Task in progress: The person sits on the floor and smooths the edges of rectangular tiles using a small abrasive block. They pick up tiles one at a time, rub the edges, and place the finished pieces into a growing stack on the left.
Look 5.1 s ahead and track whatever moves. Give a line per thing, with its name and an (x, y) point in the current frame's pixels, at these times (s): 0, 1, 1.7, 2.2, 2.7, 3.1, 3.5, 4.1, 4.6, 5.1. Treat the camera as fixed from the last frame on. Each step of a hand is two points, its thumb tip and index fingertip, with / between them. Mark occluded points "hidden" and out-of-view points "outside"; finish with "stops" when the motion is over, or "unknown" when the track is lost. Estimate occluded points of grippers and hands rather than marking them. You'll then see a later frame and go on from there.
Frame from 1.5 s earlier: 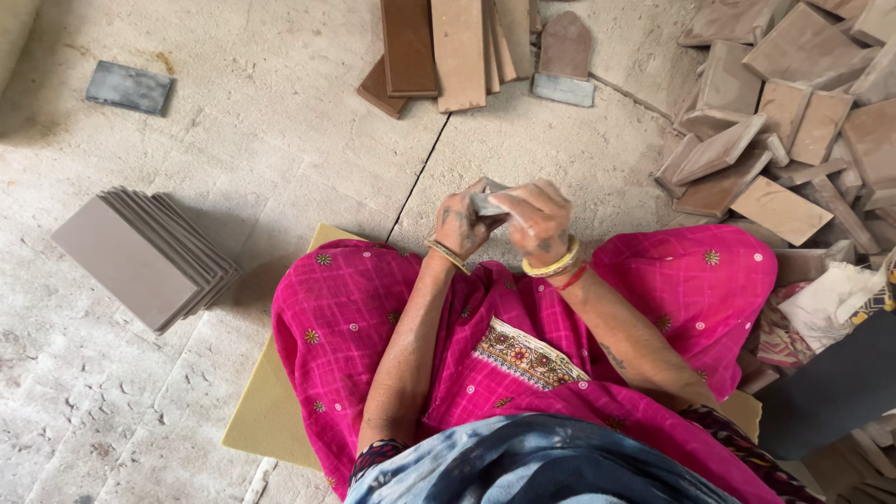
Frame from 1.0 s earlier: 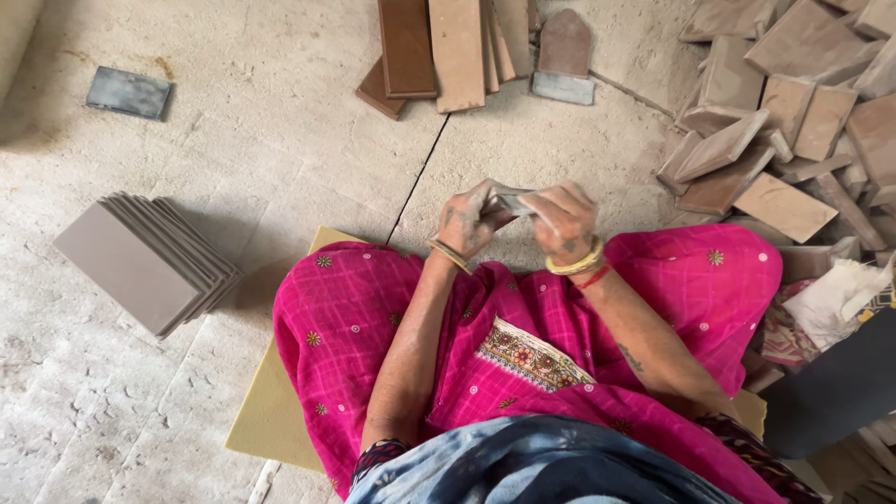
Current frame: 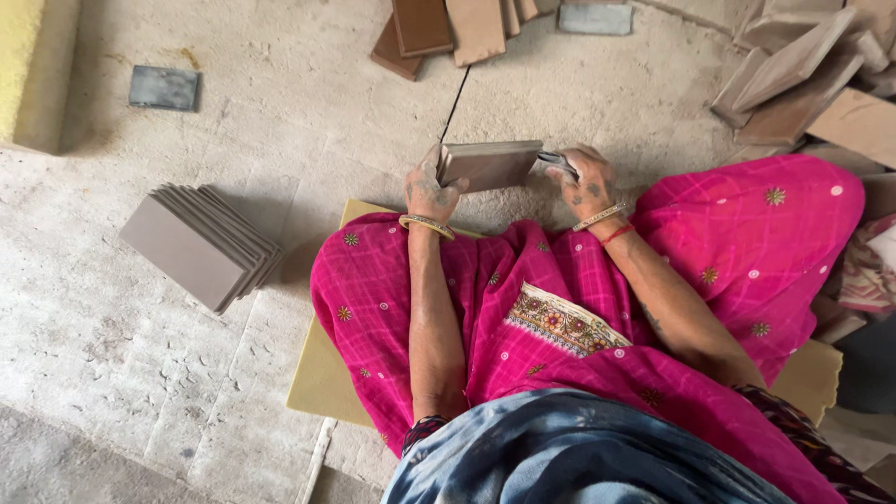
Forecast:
small bunch of grey-brown tiles: (490, 165) (500, 164) (503, 145) (502, 146) (472, 183) (498, 154) (508, 154) (511, 156) (516, 162) (517, 162)
grey abrasive block: (556, 162) (506, 149) (517, 135) (569, 133) (576, 139) (573, 136) (543, 135) (617, 128) (568, 138) (569, 138)
left hand: (465, 182)/(438, 143) (485, 179)/(478, 144) (498, 149)/(493, 121) (481, 151)/(471, 127) (510, 177)/(511, 156) (499, 159)/(479, 138) (514, 159)/(501, 136) (512, 165)/(502, 145) (527, 167)/(514, 145) (521, 167)/(513, 146)
right hand: (550, 167)/(555, 153) (513, 149)/(506, 139) (533, 133)/(522, 126) (556, 132)/(561, 130) (562, 140)/(575, 132) (563, 139)/(569, 126) (561, 126)/(549, 123) (606, 129)/(615, 119) (556, 151)/(533, 118) (563, 150)/(541, 116)

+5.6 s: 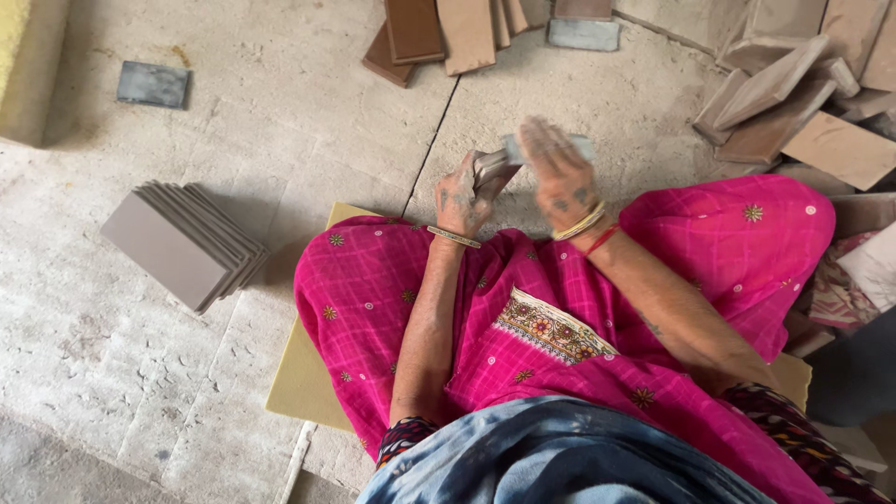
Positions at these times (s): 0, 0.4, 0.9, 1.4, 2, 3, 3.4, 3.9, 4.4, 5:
small bunch of grey-brown tiles: (494, 168) (494, 175) (486, 168) (462, 167) (464, 154) (480, 184) (488, 176) (495, 186) (485, 186) (474, 183)
grey abrasive block: (549, 148) (530, 147) (566, 159) (546, 186) (543, 187) (510, 165) (474, 173) (537, 161) (507, 168) (500, 160)
left hand: (502, 179)/(485, 155) (502, 180)/(488, 165) (485, 174)/(472, 159) (421, 172)/(407, 143) (441, 165)/(414, 143) (487, 204)/(467, 189) (484, 211)/(473, 199) (484, 214)/(474, 184) (483, 210)/(478, 179) (479, 197)/(470, 169)
right hand: (544, 157)/(518, 126) (533, 156)/(509, 135) (572, 155)/(565, 155) (548, 175)/(555, 183) (539, 172)/(542, 176) (524, 177)/(516, 155) (506, 181)/(482, 163) (568, 175)/(546, 150) (517, 174)/(507, 157) (530, 175)/(505, 149)

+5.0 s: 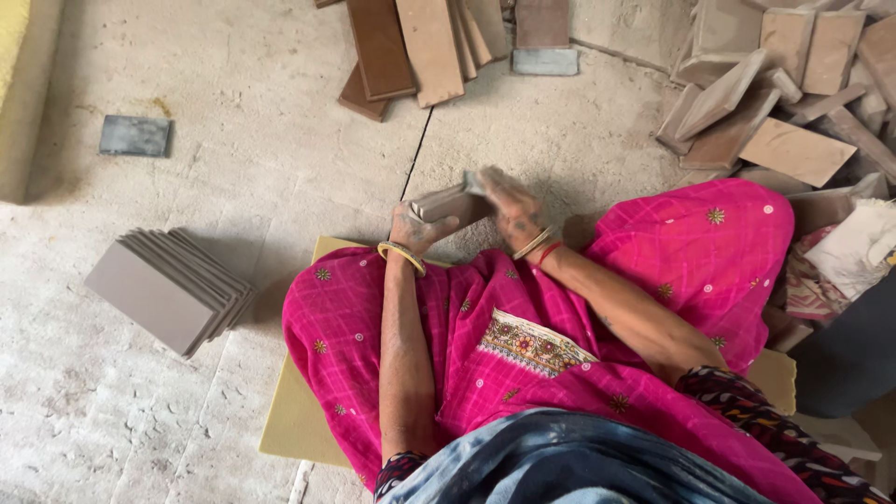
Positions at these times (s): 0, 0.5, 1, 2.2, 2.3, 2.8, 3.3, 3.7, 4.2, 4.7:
small bunch of grey-brown tiles: (454, 207) (452, 208) (462, 205) (457, 210) (457, 212) (452, 214) (462, 212) (453, 218) (495, 187) (487, 186)
grey abrasive block: (476, 183) (451, 198) (527, 164) (456, 203) (463, 203) (450, 204) (537, 195) (519, 190) (554, 163) (540, 168)
left hand: (459, 221)/(449, 195) (459, 228)/(448, 209) (454, 217)/(445, 195) (467, 223)/(465, 195) (467, 227)/(463, 197) (457, 223)/(459, 198) (447, 230)/(442, 200) (439, 226)/(433, 205) (492, 179)/(477, 157) (490, 180)/(473, 163)
right hand: (507, 195)/(480, 173) (473, 196)/(452, 181) (535, 172)/(530, 155) (486, 186)/(477, 192) (487, 189)/(475, 194) (475, 200)/(466, 199) (541, 191)/(541, 194) (511, 201)/(522, 193) (546, 166)/(547, 161) (545, 173)/(545, 165)

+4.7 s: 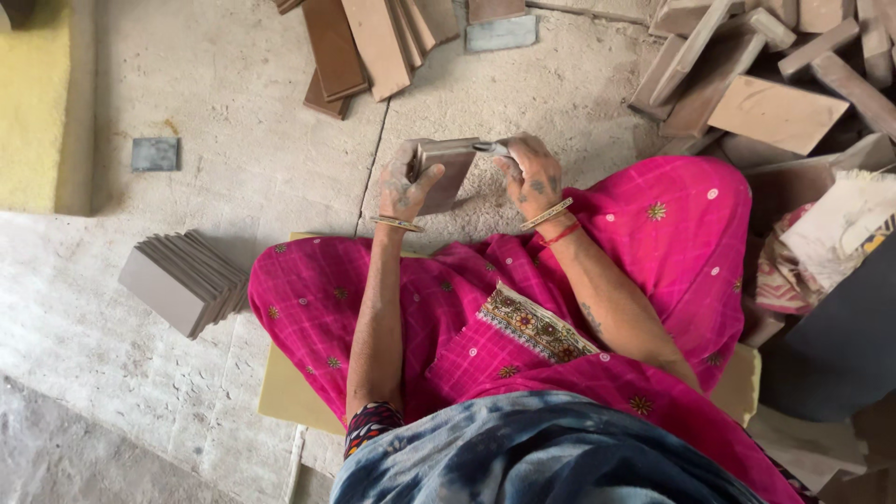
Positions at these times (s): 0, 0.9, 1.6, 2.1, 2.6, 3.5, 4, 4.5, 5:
small bunch of grey-brown tiles: (444, 172) (444, 174) (453, 173) (441, 177) (449, 174) (433, 173) (435, 178) (424, 191) (417, 196)
grey abrasive block: (493, 150) (438, 178) (537, 147) (460, 160) (478, 158) (516, 169) (479, 190) (434, 193) (443, 217)
left hand: (444, 166)/(430, 150) (462, 185)/(449, 157) (453, 179)/(444, 158) (446, 185)/(436, 165) (457, 180)/(442, 159) (395, 163)/(392, 151) (380, 156)/(408, 139) (363, 166)/(407, 155) (363, 178)/(414, 165)
right hand: (499, 154)/(498, 146) (456, 168)/(446, 163) (539, 141)/(542, 142) (480, 158)/(458, 140) (479, 162)/(453, 139) (516, 173)/(513, 159) (477, 197)/(474, 173) (423, 200)/(442, 166) (437, 175)/(451, 144)

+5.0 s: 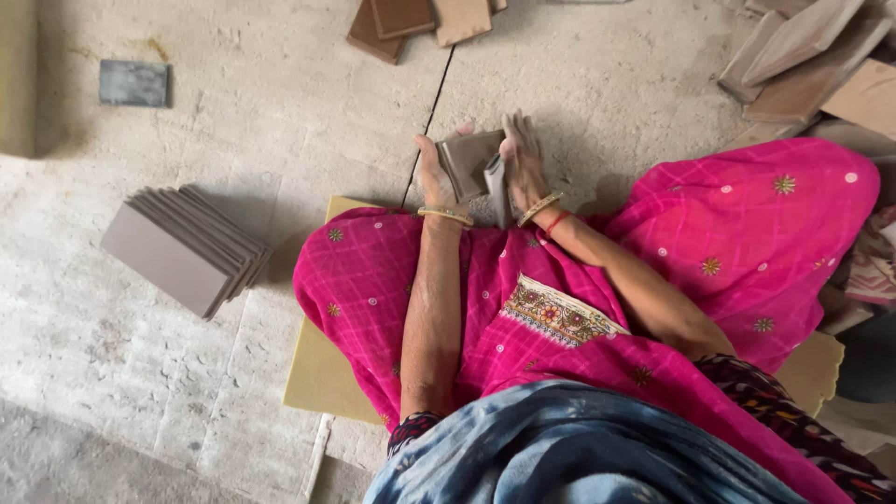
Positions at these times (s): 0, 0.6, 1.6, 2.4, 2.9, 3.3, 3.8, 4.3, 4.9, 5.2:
small bunch of grey-brown tiles: (472, 162) (483, 158) (479, 162) (492, 155) (481, 162) (477, 155) (479, 149) (496, 134) (485, 148) (486, 131)
grey abrasive block: (497, 188) (506, 177) (521, 135) (443, 155) (482, 142) (496, 107) (503, 99) (450, 171) (472, 115) (520, 91)
left hand: (414, 137)/(470, 126) (409, 132)/(464, 125) (408, 130)/(462, 122) (409, 139)/(460, 112) (435, 133)/(470, 121) (418, 139)/(459, 121) (411, 142)/(461, 115) (405, 144)/(462, 108) (423, 134)/(473, 111) (440, 118)/(467, 102)
right hand: (503, 140)/(509, 107) (507, 183)/(515, 174) (511, 139)/(519, 116) (448, 202)/(451, 139) (480, 171)/(490, 121) (488, 110)/(509, 70) (482, 124)/(502, 98) (455, 192)/(466, 140) (469, 138)/(475, 95) (517, 92)/(525, 53)

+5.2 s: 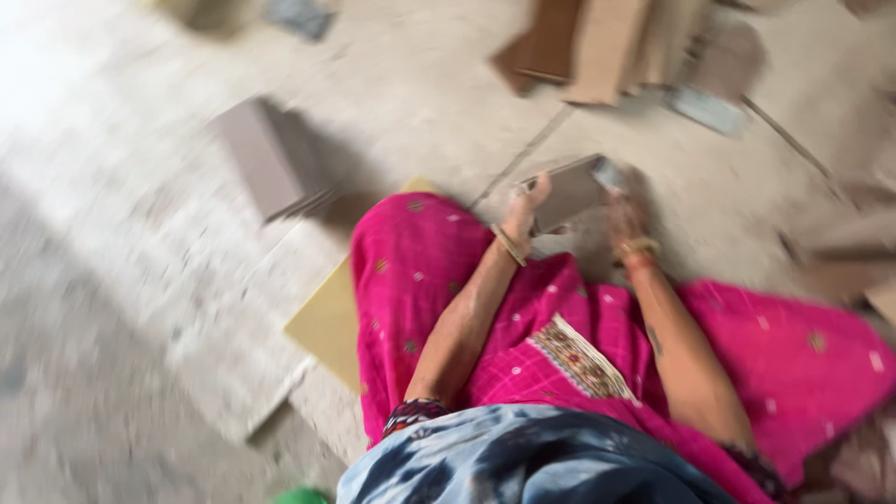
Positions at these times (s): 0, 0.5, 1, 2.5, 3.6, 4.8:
small bunch of grey-brown tiles: (567, 193) (300, 154) (260, 165) (252, 151) stops
grey abrasive block: (609, 175) (596, 178) (598, 182) (585, 185) (642, 199) (582, 226)
brown tile with beige back: (609, 48) (609, 48) (609, 48) (609, 48) (566, 159) (597, 171)
left hand: (537, 164)/(561, 163) (259, 189)/(264, 160) (219, 183)/(224, 183) (619, 122)/(593, 53) (574, 203)/(564, 191) (576, 218)/(575, 201)
right hand: (608, 175)/(626, 147) (583, 184)/(615, 143) (583, 187)/(617, 145) (586, 196)/(611, 153) (633, 191)/(652, 175) (585, 231)/(587, 211)

